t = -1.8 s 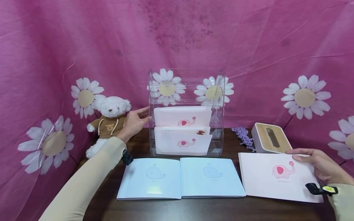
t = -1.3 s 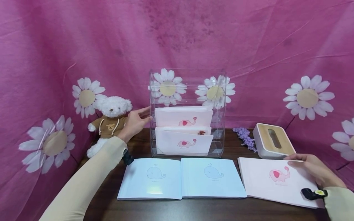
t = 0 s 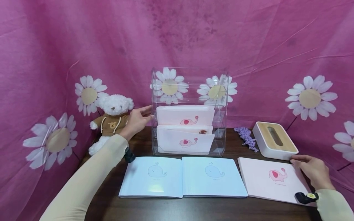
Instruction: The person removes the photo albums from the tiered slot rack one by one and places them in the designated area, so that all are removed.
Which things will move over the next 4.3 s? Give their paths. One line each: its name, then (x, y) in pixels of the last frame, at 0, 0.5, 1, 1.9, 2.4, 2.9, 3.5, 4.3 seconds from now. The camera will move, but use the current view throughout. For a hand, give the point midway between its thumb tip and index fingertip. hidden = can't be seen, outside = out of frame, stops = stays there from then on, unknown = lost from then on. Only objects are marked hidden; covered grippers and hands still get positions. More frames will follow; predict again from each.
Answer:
pink elephant photo album: (277, 180) (257, 183) stops
right hand: (300, 160) (314, 138) (301, 114) (258, 85) (238, 84) (215, 93) (205, 101) (202, 105)

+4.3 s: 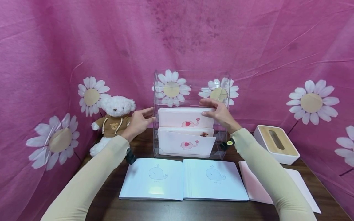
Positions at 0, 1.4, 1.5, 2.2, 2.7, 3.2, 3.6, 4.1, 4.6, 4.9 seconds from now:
pink elephant photo album: (187, 122) (185, 121) (185, 121) (185, 121) (186, 121) (188, 116) (191, 112) (195, 104) (198, 103) (198, 109)
right hand: (204, 107) (201, 110) (201, 110) (202, 108) (202, 108) (206, 103) (211, 97) (219, 90) (224, 89) (225, 95)

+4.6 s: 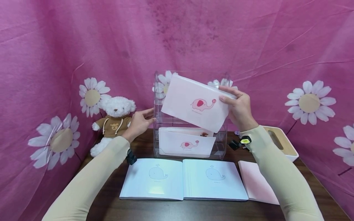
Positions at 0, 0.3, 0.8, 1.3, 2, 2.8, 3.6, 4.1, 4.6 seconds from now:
pink elephant photo album: (197, 104) (198, 109) (198, 120) (198, 134) (194, 162) (185, 194) (181, 211) (181, 214) (179, 216)
right hand: (223, 90) (224, 95) (224, 106) (224, 119) (221, 145) (207, 173) (198, 190) (198, 196) (194, 198)

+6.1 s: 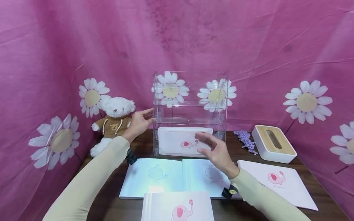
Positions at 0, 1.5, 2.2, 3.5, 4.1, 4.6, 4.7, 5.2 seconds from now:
pink elephant photo album: (185, 142) (185, 141) (184, 141) (184, 141) (189, 134) (196, 129) (197, 129) (203, 128)
right hand: (201, 142) (202, 130) (201, 131) (202, 130) (208, 123) (216, 118) (217, 118) (227, 117)

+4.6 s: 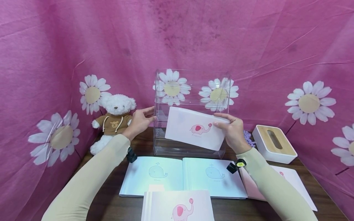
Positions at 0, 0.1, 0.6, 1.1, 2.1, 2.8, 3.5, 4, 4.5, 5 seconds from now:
pink elephant photo album: (197, 128) (198, 128) (205, 127) (215, 135) (237, 179) (245, 200) (247, 210) (246, 213) stops
right hand: (218, 118) (219, 117) (229, 117) (242, 124) (263, 161) (264, 179) (262, 189) (260, 193) stops

